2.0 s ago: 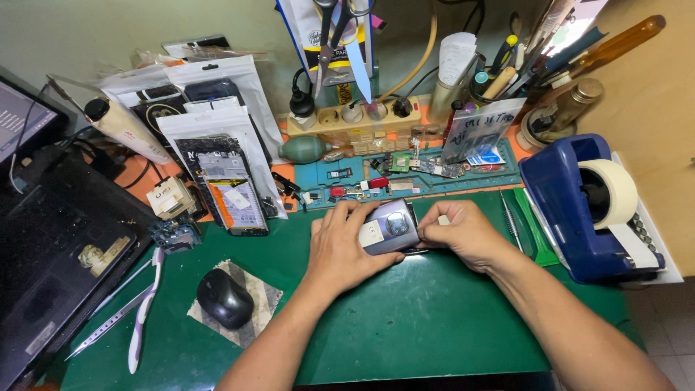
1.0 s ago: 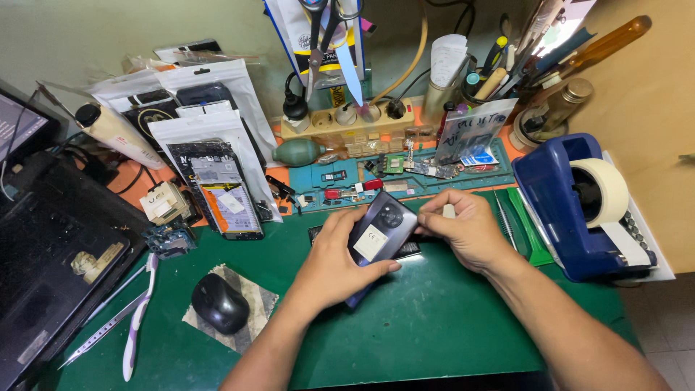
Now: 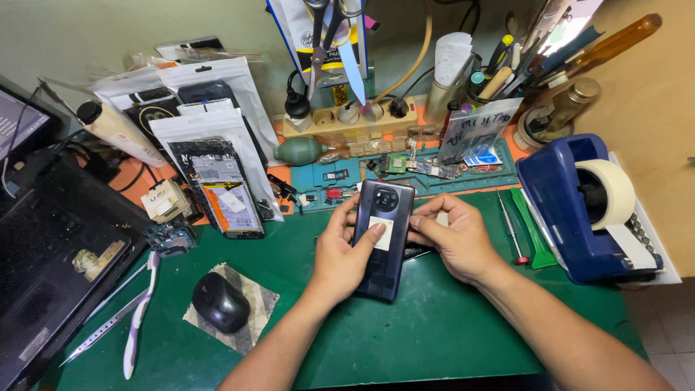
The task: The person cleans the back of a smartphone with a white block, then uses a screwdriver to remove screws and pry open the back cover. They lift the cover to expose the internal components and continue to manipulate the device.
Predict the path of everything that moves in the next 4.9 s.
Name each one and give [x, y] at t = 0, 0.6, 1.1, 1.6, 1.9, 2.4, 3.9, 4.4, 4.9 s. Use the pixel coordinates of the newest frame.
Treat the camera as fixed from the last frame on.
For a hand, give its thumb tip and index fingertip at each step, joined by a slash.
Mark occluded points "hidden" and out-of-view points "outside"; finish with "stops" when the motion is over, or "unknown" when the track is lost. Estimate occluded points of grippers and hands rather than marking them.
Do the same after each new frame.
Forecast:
smartphone body: [381, 241] [371, 233] [354, 219] [352, 220] [350, 221] [352, 224] [366, 231] [372, 231] [383, 229]
dark blue phone back cover: [381, 240] [371, 232] [353, 218] [350, 219] [347, 220] [349, 223] [362, 230] [361, 231] [357, 236]
thin plastic pry pick with white grip: [441, 219] [427, 232] [418, 246] [420, 250] [416, 253] [414, 257] [444, 213] stops
left hand: [381, 226]/[363, 198] [372, 217]/[348, 191] [346, 206]/[320, 187] [375, 221]/[315, 186] [381, 229]/[315, 187] [384, 232]/[315, 188] [394, 240]/[333, 188] [391, 245]/[334, 193] [374, 249]/[348, 192]
right hand: [410, 219]/[415, 212] [399, 239]/[401, 231] [389, 259]/[391, 250] [390, 263]/[391, 253] [389, 269]/[391, 257] [391, 276]/[391, 261] [390, 267]/[382, 245] [389, 267]/[380, 243] [395, 254]/[393, 223]

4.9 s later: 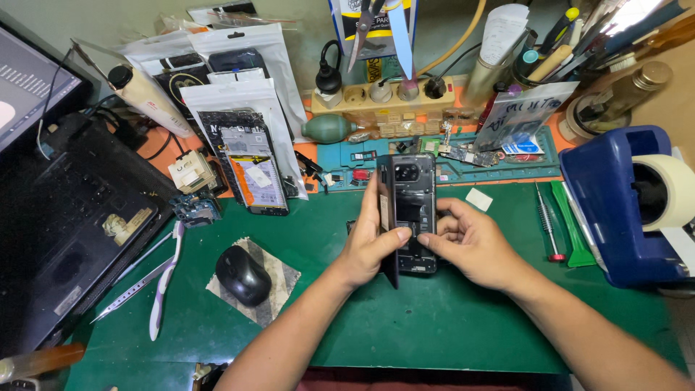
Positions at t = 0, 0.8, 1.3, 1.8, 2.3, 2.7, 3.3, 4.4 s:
smartphone body: [414, 214] [485, 173] [475, 178] [479, 188] [422, 293] [409, 279] [403, 279] [403, 279]
dark blue phone back cover: [387, 219] [380, 232] [406, 240] [400, 223] [403, 220] stops
left hand: [405, 235]/[380, 173] [365, 227]/[390, 189] [408, 278]/[407, 195] [392, 256]/[406, 190] [397, 236]/[394, 181] [396, 245]/[398, 207] [404, 317]/[426, 236] [403, 257]/[415, 229]
right hand: [423, 241]/[423, 209] [499, 197]/[500, 176] [488, 199]/[489, 178] [489, 213]/[491, 189] [410, 320]/[426, 307] [397, 318]/[396, 309] [539, 240]/[569, 237] [498, 242]/[513, 237]

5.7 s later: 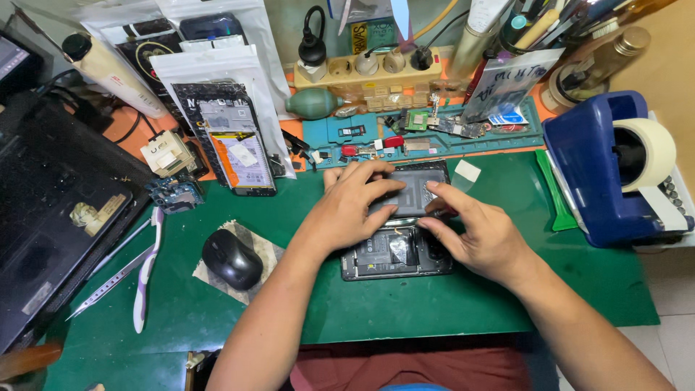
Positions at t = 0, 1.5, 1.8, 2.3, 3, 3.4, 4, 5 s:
silver precision screwdriver with red cap: [434, 213] [418, 215] [414, 219] [431, 210] [433, 217] [435, 221] [439, 216] [409, 208]
left hand: [394, 211]/[399, 190] [394, 221]/[398, 189] [393, 220]/[397, 187] [403, 300]/[406, 243] [375, 244]/[375, 219] [365, 220]/[364, 200] [400, 293]/[391, 240] [404, 235]/[413, 185]
right hand: [427, 218]/[430, 183] [419, 222]/[405, 208] [424, 225]/[400, 208] [417, 226]/[413, 195] [415, 223]/[408, 200] [415, 224]/[407, 202] [420, 222]/[410, 196] [418, 228]/[396, 195]

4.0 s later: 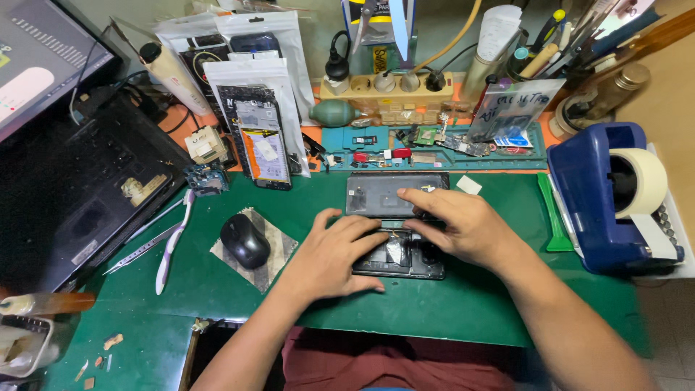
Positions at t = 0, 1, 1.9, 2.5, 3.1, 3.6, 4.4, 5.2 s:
silver precision screwdriver with red cap: [418, 212] [395, 205] [396, 202] [404, 202] [407, 201] [408, 196] [447, 187] [429, 203]
left hand: [385, 287]/[383, 238] [392, 232]/[407, 190] [413, 229]/[414, 148] [400, 228]/[413, 150] [382, 208]/[408, 160] [380, 209]/[408, 175] [395, 197]/[406, 192] [396, 196]/[401, 187]
right hand: [408, 221]/[398, 195] [403, 224]/[385, 192] [395, 217]/[389, 185] [404, 212]/[391, 181] [403, 217]/[394, 175] [407, 212]/[404, 176] [441, 203]/[441, 156] [427, 214]/[418, 185]

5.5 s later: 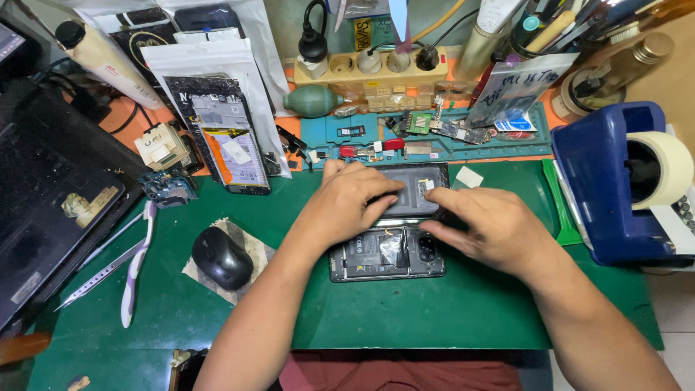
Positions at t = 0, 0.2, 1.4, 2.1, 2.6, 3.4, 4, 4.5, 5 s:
silver precision screwdriver with red cap: [437, 214] [436, 219] [432, 216] [425, 210] [433, 184] [454, 202] [445, 208] [444, 213] [451, 212]
left hand: [397, 200]/[402, 190] [397, 201]/[402, 190] [435, 238]/[424, 148] [408, 239]/[420, 154] [407, 207]/[414, 150] [393, 200]/[398, 143] [425, 226]/[425, 158] [452, 235]/[432, 139] [445, 232]/[437, 146]
right hand: [429, 220]/[426, 196] [429, 224]/[424, 205] [425, 229]/[414, 200] [430, 223]/[415, 185] [433, 193]/[448, 144] [446, 212]/[441, 177] [450, 220]/[432, 193] [443, 224]/[429, 195] [456, 222]/[430, 193]

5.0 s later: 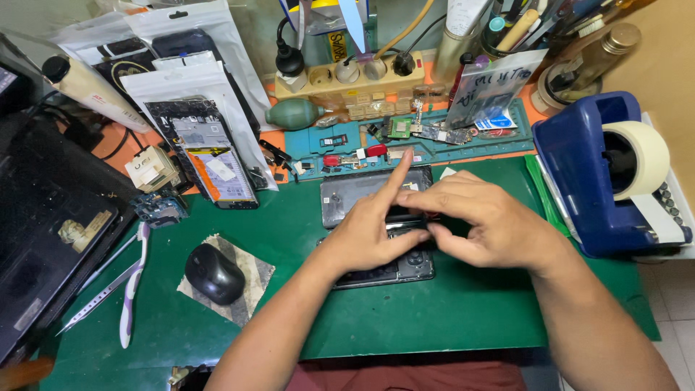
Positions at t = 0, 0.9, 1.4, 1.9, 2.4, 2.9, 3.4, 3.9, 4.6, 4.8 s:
silver precision screwdriver with red cap: [426, 216] [410, 215] [395, 232] [382, 242] [380, 238] [378, 238] [377, 239] [377, 239] [406, 211] [415, 221]
left hand: [424, 235]/[409, 151] [385, 227]/[392, 160] [375, 225]/[381, 159] [380, 239]/[386, 166] [391, 256]/[405, 172] [402, 264]/[405, 164] [388, 257]/[404, 178] [399, 261]/[404, 169] [375, 235]/[388, 163] [372, 231]/[383, 162]
right hand: [430, 226]/[401, 199] [419, 225]/[401, 192] [400, 240]/[381, 214] [388, 253]/[368, 242] [386, 263]/[365, 235] [389, 247]/[377, 230] [396, 247]/[370, 233] [394, 248]/[379, 232] [408, 225]/[396, 195] [416, 234]/[402, 205]

